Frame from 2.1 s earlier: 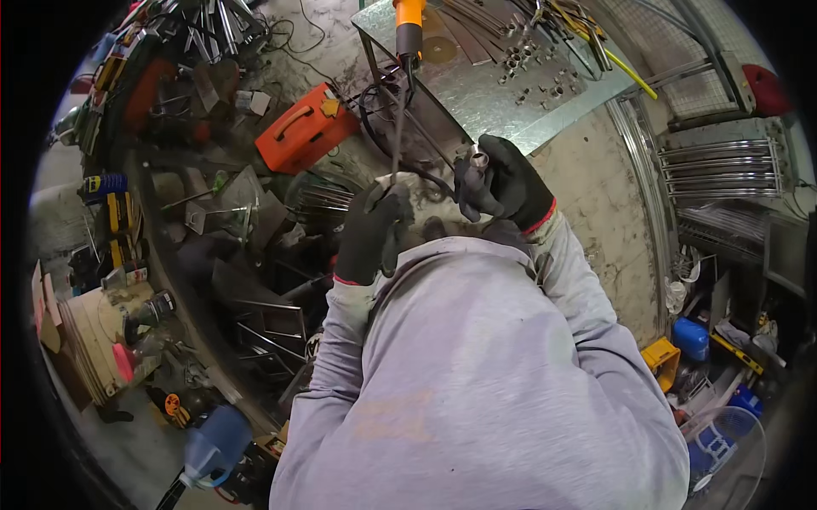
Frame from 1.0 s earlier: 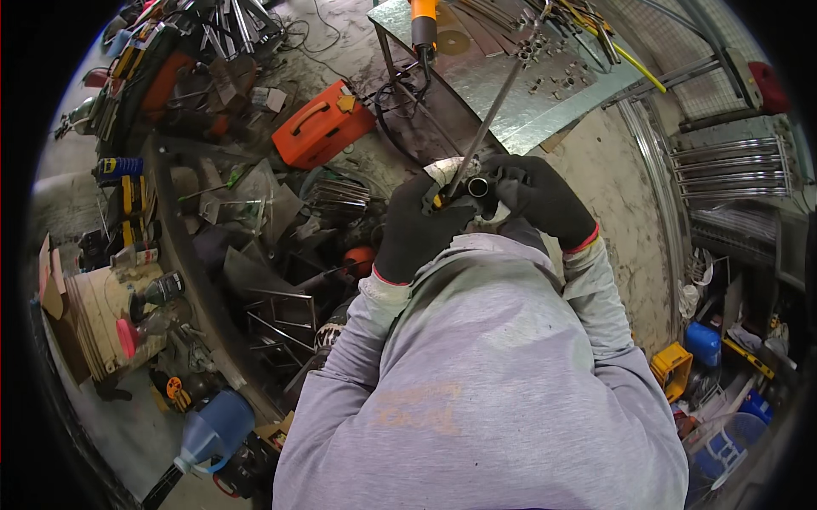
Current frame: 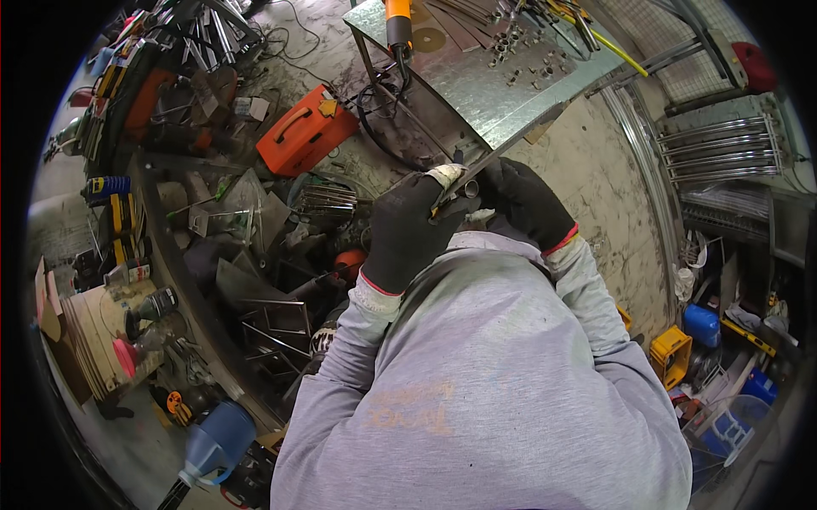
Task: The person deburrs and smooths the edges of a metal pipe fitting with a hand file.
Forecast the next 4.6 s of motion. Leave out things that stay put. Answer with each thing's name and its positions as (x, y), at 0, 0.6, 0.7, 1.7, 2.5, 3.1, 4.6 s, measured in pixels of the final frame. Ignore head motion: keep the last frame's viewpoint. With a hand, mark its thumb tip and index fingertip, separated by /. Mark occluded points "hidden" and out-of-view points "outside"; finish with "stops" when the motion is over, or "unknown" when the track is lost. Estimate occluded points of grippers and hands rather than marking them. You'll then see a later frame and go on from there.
long metal hand file: (492, 158) (482, 159) (485, 161) (428, 116) (431, 120) (424, 134) (454, 149)
short steel pipe fitting: hidden hidden hidden hidden hidden (496, 42) (479, 126)
left hand: (463, 205)/(457, 168) (453, 204)/(454, 175) (455, 204)/(456, 177) (439, 152)/(442, 159) (449, 158)/(448, 158) (444, 168)/(440, 169) (426, 181)/(422, 182)
right hand: (495, 165)/(467, 175) (469, 194)/(460, 179) (472, 195)/(465, 188) (552, 90)/(553, 79) (498, 62)/(488, 55) (496, 56)/(497, 55) (487, 131)/(487, 132)

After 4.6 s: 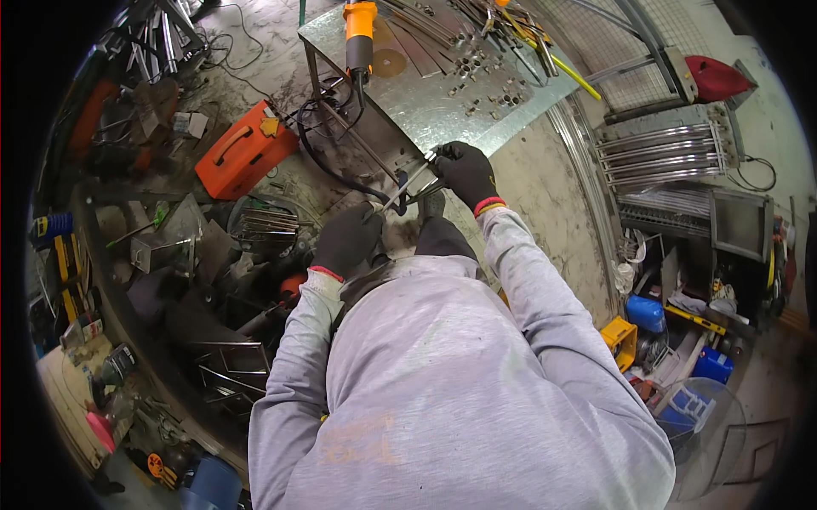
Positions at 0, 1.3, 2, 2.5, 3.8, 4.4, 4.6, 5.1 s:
long metal hand file: (408, 182) (421, 186) (436, 164) (439, 162) (444, 149) (436, 157) (428, 167) (443, 144)
left hand: (381, 217)/(375, 217) (407, 211)/(405, 214) (421, 196)/(417, 199) (429, 195)/(422, 197) (420, 180)/(412, 183) (423, 189)/(415, 190) (415, 200)/(407, 202) (424, 181)/(417, 185)
right hand: (440, 161)/(439, 161) (436, 148)/(449, 160) stops

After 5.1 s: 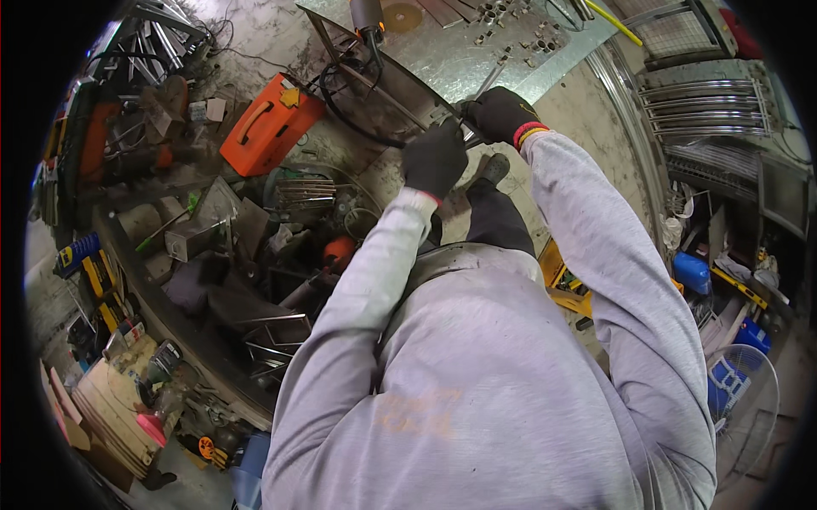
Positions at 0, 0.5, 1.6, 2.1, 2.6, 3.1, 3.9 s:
long metal hand file: (476, 97) (466, 103) (484, 100) (463, 126) stops
left hand: (460, 138)/(453, 142) (455, 140)/(448, 138) (462, 133)/(458, 137) (455, 161)/(452, 169) (455, 157)/(453, 162) (451, 160)/(443, 158) (454, 163)/(449, 168)
right hand: (464, 105)/(484, 116) (454, 102)/(478, 117) (468, 100)/(481, 122) (464, 105)/(482, 119) (471, 114)/(476, 115) (476, 120)/(473, 110) (463, 110)/(483, 129)

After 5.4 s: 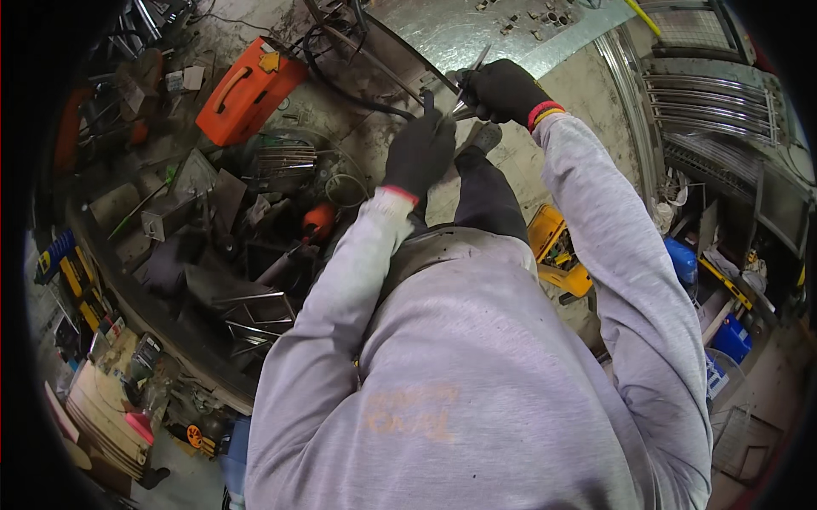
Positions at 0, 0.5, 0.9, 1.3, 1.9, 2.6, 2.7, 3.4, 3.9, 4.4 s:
long metal hand file: (466, 84) (482, 61) (470, 70) (465, 96) (482, 59) (472, 68) (469, 75) (468, 88) (485, 59) (470, 86)
left hand: (455, 119)/(445, 122) (462, 101)/(447, 103) (458, 114)/(448, 116) (452, 130)/(444, 130) (457, 99)/(450, 103) (455, 107)/(444, 107) (456, 109)/(445, 110) (455, 124)/(447, 124) (461, 102)/(452, 102) (458, 123)/(452, 125)

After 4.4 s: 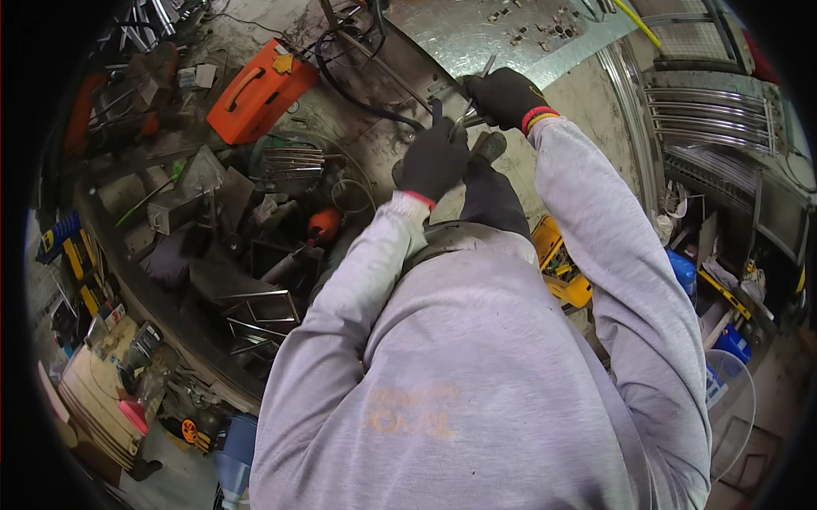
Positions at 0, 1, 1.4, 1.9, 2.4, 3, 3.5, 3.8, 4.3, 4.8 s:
long metal hand file: (474, 94) (486, 64) (483, 68) (460, 112) (466, 107) (468, 84) (467, 82) (464, 97) (480, 69) (489, 72)
left hand: (462, 130)/(456, 132) (458, 112)/(447, 113) (462, 109)/(454, 108) (452, 144)/(446, 146) (458, 136)/(451, 140) (452, 124)/(446, 125) (452, 121)/(444, 119) (457, 136)/(452, 136) (455, 106)/(445, 105) (463, 114)/(454, 112)
right hand: (466, 91)/(479, 103) (458, 84)/(478, 105) (464, 96)/(480, 110) (477, 106)/(481, 107) (465, 85)/(481, 109) (456, 82)/(474, 102) (454, 82)/(470, 106) (453, 80)/(470, 107) (459, 76)/(479, 105) (472, 92)/(485, 110)

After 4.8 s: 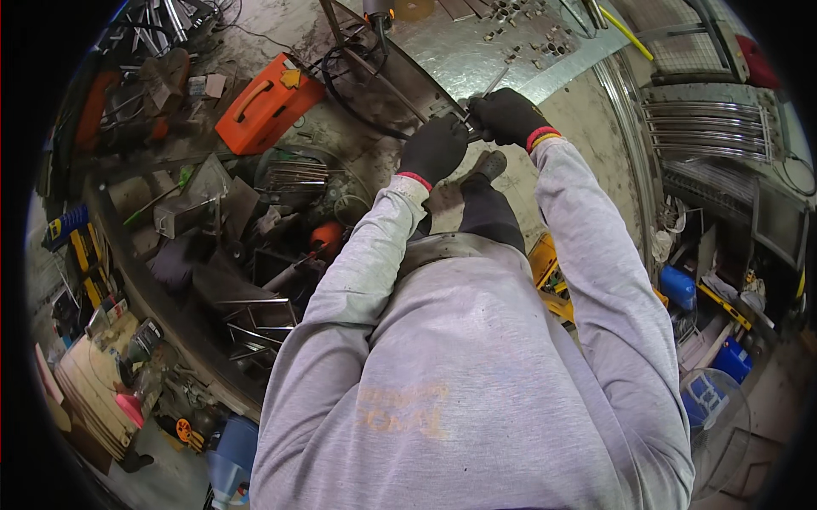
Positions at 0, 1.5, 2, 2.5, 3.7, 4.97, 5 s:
long metal hand file: (489, 89) (471, 106) (463, 104) (373, 177) (437, 102) (442, 110) (441, 109)
short steel pipe fitting: (468, 103) (461, 98) (454, 100) (460, 99) (464, 157) (443, 171) (442, 170)
left hand: (463, 130)/(455, 128) (456, 135)/(449, 138) (452, 138)/(450, 141) (367, 220)/(367, 213) (431, 173)/(439, 148) (441, 206)/(441, 164) (439, 202)/(437, 162)
right hand: (472, 109)/(485, 126) (468, 113)/(469, 113) (461, 112)/(466, 117) (461, 99)/(473, 118) (493, 161)/(453, 153) (469, 170)/(435, 172) (471, 168)/(437, 171)

